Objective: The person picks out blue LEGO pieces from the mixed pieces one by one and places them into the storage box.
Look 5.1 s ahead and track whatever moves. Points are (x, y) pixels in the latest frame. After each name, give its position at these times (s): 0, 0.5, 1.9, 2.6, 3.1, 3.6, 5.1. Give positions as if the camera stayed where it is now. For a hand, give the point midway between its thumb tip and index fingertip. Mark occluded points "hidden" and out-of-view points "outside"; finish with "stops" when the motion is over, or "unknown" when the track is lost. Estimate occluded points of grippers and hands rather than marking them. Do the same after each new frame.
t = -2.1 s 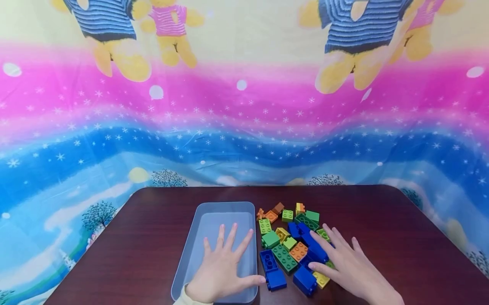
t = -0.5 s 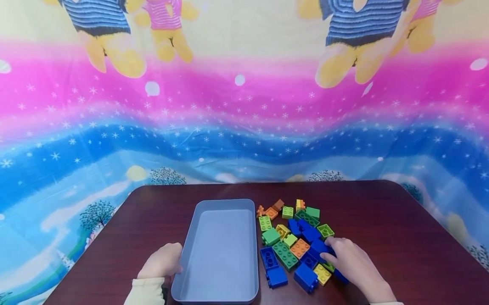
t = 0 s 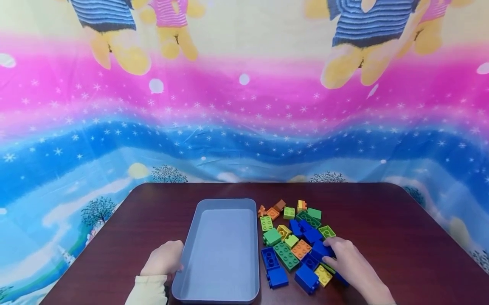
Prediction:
blue square brick: (321, 251) (309, 241) (227, 291) stops
blue square brick: (307, 279) (307, 279) (307, 279) (307, 279) (307, 279) (303, 277) (279, 255)
right hand: (326, 256) (312, 247) (231, 303) (242, 290) (297, 287) (303, 286) (281, 267)

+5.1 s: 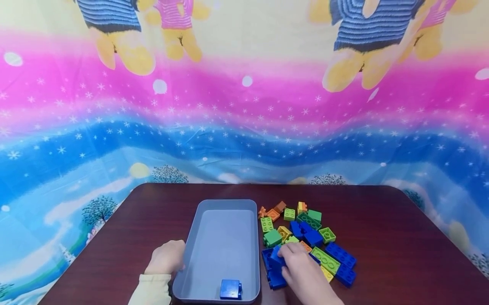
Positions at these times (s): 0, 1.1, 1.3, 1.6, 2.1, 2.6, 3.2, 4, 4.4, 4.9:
blue square brick: (280, 255) (238, 273) stops
right hand: (282, 267) (233, 290) (234, 291) (235, 295) (235, 292) (259, 267) (281, 266) (285, 263) (276, 273) (278, 282)

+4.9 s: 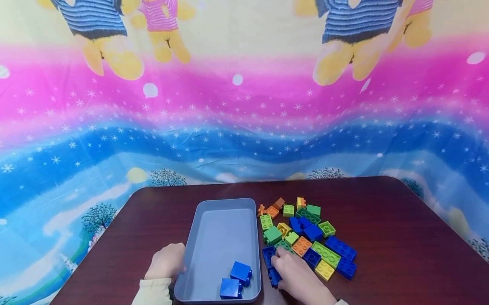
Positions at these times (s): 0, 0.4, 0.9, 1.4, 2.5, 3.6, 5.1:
blue square brick: (275, 276) (277, 277) hidden hidden (261, 252) (225, 256) (231, 262)
right hand: (278, 279) (276, 278) (276, 275) (278, 276) (260, 253) (221, 255) (238, 245)

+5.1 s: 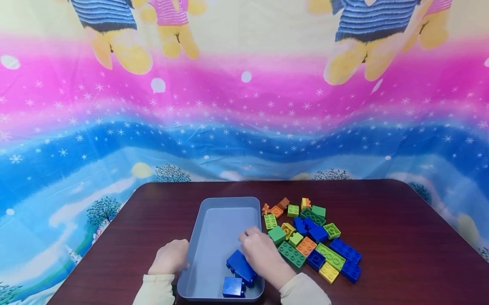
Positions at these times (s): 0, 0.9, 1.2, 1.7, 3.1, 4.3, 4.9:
blue rectangular brick: hidden (267, 256) (267, 256) (266, 255) (239, 246) (242, 251) (243, 252)
right hand: (243, 243) (268, 259) (269, 261) (269, 257) (237, 246) (243, 255) (240, 256)

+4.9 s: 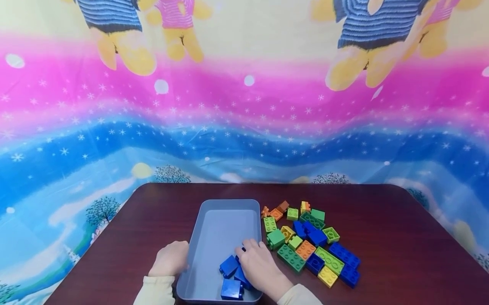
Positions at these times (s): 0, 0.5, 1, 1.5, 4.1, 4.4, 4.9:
long blue brick: (345, 256) (345, 256) (345, 256) (345, 256) hidden (322, 229) (290, 228)
right hand: (240, 258) (239, 255) (249, 249) (265, 244) unknown

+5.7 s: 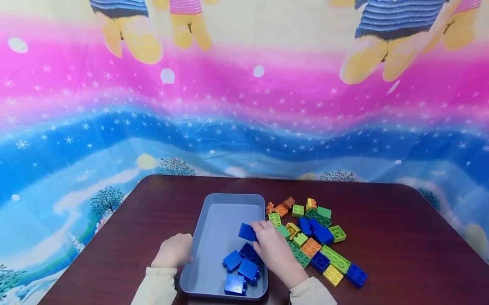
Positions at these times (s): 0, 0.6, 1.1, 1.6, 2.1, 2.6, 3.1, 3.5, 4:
long blue brick: (250, 233) (243, 240) (241, 241) (239, 244) (237, 242) (245, 227) stops
right hand: (253, 235) (244, 239) (244, 238) (243, 241) (240, 242) (252, 240) (299, 223) (320, 231) (323, 237)

